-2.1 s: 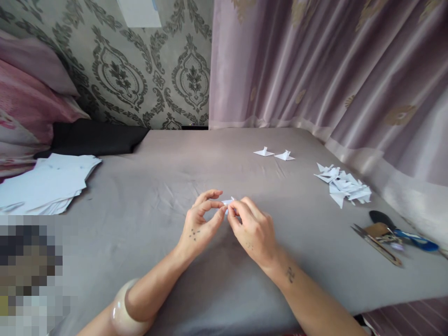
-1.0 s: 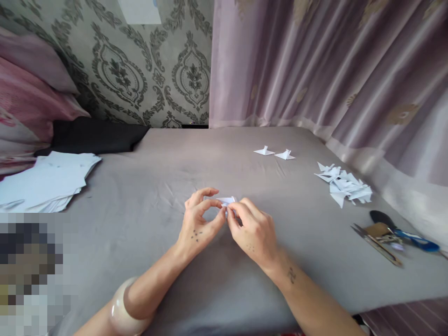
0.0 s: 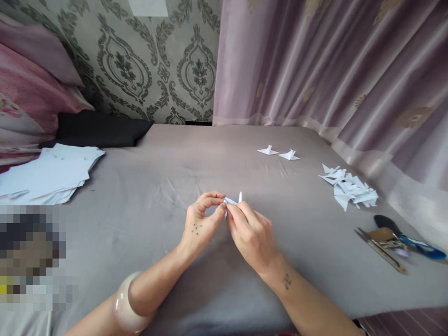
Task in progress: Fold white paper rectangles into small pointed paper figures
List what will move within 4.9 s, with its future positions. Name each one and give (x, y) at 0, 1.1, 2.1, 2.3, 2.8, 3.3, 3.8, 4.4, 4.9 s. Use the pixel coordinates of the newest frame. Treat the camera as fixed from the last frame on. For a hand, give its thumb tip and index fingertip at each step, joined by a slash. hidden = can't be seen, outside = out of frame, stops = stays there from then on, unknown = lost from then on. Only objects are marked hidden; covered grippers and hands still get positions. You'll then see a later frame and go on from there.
small folded white paper figure: (231, 202) (235, 197) (229, 201) (227, 200) (225, 201) (232, 205) (232, 207) (233, 211) (229, 200)
left hand: (226, 204)/(227, 208) (219, 209)/(221, 195) (230, 204)/(229, 200) (229, 203)/(229, 202) (221, 205)/(226, 203) (221, 212)/(232, 209) (224, 212)/(233, 212) (228, 211)/(235, 212) (227, 203)/(225, 203)
right hand: (231, 212)/(227, 211) (241, 199)/(240, 199) (233, 205)/(236, 197) (230, 206)/(228, 208) (240, 204)/(238, 202) (237, 207)/(234, 211) (237, 210)/(235, 213) (241, 212)/(240, 217) (232, 208)/(229, 200)

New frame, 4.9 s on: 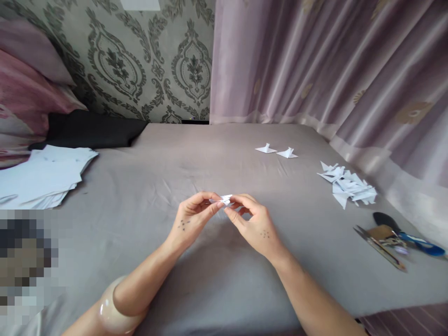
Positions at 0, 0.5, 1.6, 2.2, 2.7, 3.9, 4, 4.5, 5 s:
small folded white paper figure: (225, 201) (228, 203) (229, 218) (224, 197) (217, 190) (214, 197) (214, 198) (214, 195) (217, 204)
left hand: (224, 204)/(221, 204) (227, 206)/(226, 208) (232, 210)/(225, 215) (221, 199)/(218, 201) (218, 195)/(215, 196) (219, 200)/(214, 206) (219, 199)/(214, 205) (211, 195)/(213, 196) (206, 206)/(214, 204)
right hand: (228, 210)/(226, 201) (228, 208)/(222, 207) (227, 203)/(229, 211) (222, 182)/(224, 189) (216, 194)/(218, 196) (214, 200)/(215, 202) (214, 201)/(215, 201) (223, 196)/(218, 197) (231, 203)/(219, 197)

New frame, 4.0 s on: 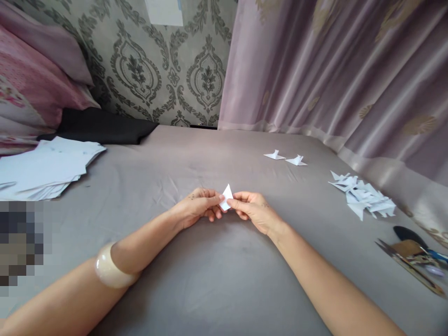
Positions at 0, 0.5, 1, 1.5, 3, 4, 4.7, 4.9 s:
left hand: (232, 199)/(226, 206) (222, 195)/(223, 197) (215, 207)/(224, 205) (224, 210)/(222, 204) (221, 198)/(218, 205) (221, 199)/(213, 206) (220, 200)/(222, 205) (217, 209)/(221, 211)
right hand: (227, 200)/(226, 202) (235, 197)/(230, 198) (242, 206)/(229, 199) (235, 209)/(228, 203) (235, 196)/(235, 203) (230, 199)/(232, 202) (231, 199)/(230, 200) (233, 204)/(225, 207)

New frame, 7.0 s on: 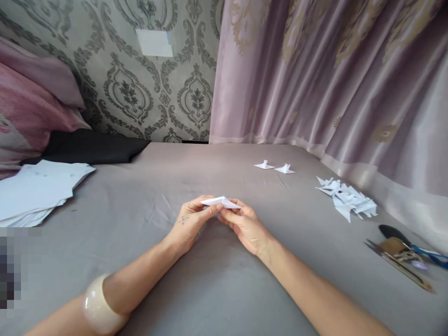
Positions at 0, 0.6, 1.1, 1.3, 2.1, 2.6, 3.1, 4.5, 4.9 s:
small folded white paper figure: (221, 203) (218, 213) (219, 218) stops
left hand: (221, 205)/(223, 204) (214, 216)/(214, 218) (216, 226)/(216, 220) (216, 223)/(217, 221) (213, 215)/(211, 220) (215, 210)/(208, 220) (214, 213)/(209, 219) (212, 214)/(215, 219) (209, 235)/(215, 232)
right hand: (221, 209)/(222, 203) (228, 212)/(222, 216) (231, 224)/(221, 219) (229, 224)/(222, 220) (225, 215)/(225, 220) (224, 212)/(225, 217) (224, 213)/(226, 217) (223, 215)/(224, 213) (228, 223)/(215, 216)

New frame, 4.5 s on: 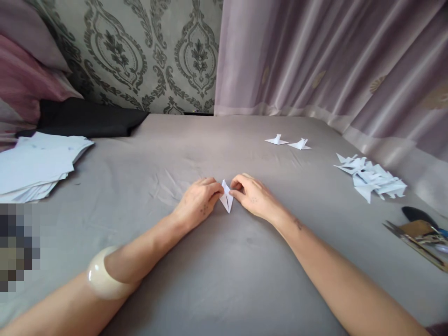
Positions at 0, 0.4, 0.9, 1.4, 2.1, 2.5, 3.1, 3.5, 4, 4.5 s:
small folded white paper figure: (227, 196) (226, 195) (226, 196) (228, 196) (226, 180) (230, 183) (223, 175) (233, 177) (236, 185) (233, 182)
left hand: (220, 191)/(223, 196) (217, 211)/(223, 209) (217, 214)/(219, 214) (227, 193)/(219, 198) (225, 180)/(219, 185) (229, 181)/(225, 171) (229, 179)/(229, 173) (238, 193)/(236, 172) (233, 186)/(235, 182) (229, 178)/(233, 181)
right hand: (232, 192)/(232, 190) (237, 201)/(222, 193) (244, 204)/(224, 194) (244, 199)/(231, 197) (241, 174)/(237, 178) (234, 183)/(232, 185) (240, 189)/(232, 178) (240, 179)/(238, 182) stops

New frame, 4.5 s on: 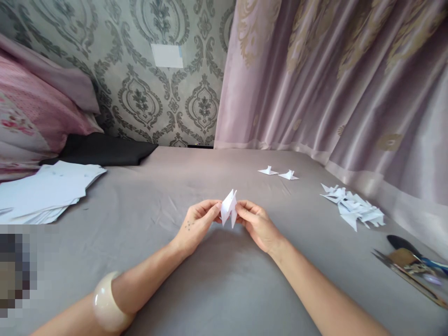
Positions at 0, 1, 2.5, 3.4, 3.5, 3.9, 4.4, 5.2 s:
left hand: (226, 205)/(229, 207) (229, 213)/(224, 216) (227, 207)/(226, 207) (228, 209)/(227, 210) (229, 209)/(228, 209) (230, 209)/(228, 208) (228, 210)/(228, 212) (225, 207)/(223, 211)
right hand: (235, 206)/(233, 210) (229, 218)/(225, 214) (232, 208)/(231, 213) (229, 213)/(228, 211) (230, 212)/(231, 211) (231, 208)/(232, 207) (229, 211)/(231, 213) (219, 221)/(219, 234)

